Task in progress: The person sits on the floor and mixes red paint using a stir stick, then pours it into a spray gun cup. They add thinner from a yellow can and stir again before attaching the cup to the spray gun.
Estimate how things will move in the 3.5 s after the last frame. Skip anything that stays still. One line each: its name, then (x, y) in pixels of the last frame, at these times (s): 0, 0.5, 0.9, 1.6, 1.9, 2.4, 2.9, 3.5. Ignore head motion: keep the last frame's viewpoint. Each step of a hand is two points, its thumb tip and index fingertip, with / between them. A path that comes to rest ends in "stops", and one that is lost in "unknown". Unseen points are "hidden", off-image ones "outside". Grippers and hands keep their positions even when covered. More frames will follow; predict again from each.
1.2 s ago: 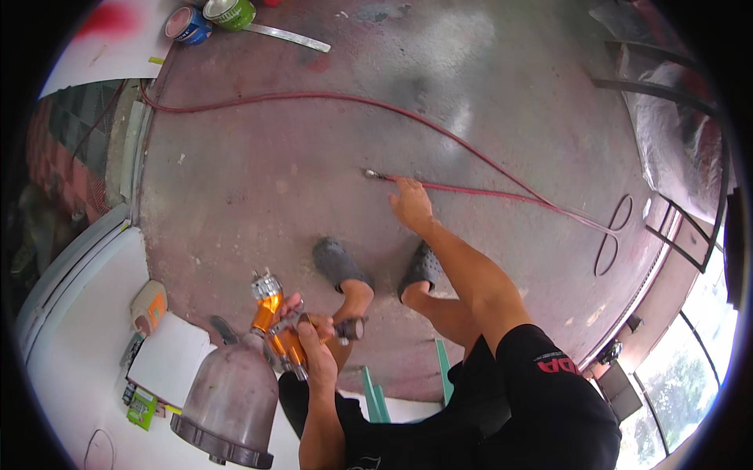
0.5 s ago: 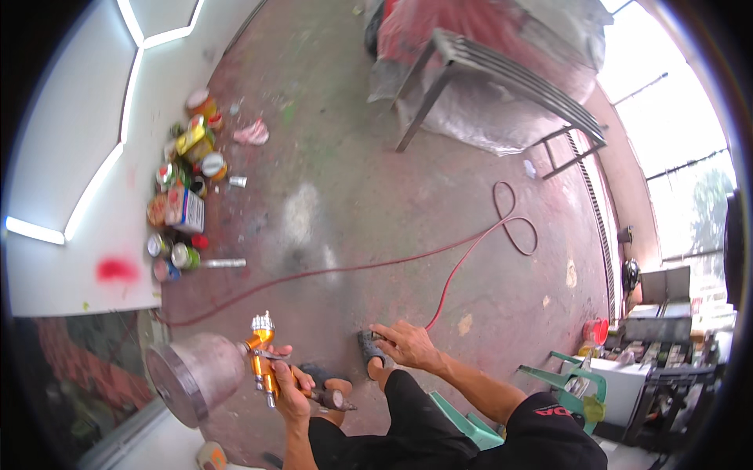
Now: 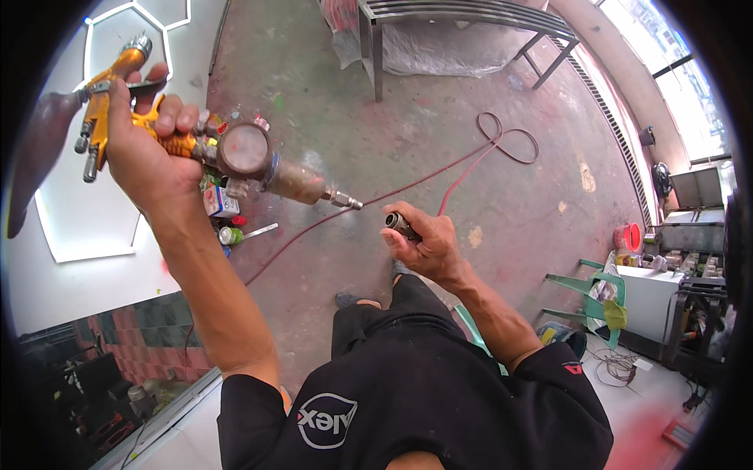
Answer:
orange spray gun with gray cup: (108, 108) hidden hidden (491, 65) (552, 75) (572, 72) (577, 77) (578, 74)
red air hose: (465, 174) (523, 177) (528, 163) (434, 125) (462, 99) (493, 98) (517, 82) (527, 76)
right hand: (381, 234)/(387, 211) (440, 214)/(454, 185) (471, 218)/(494, 175) (471, 95)/(489, 69) (536, 72)/(530, 79) (569, 62)/(554, 80) (574, 68)/(566, 80) (576, 70)/(569, 82)

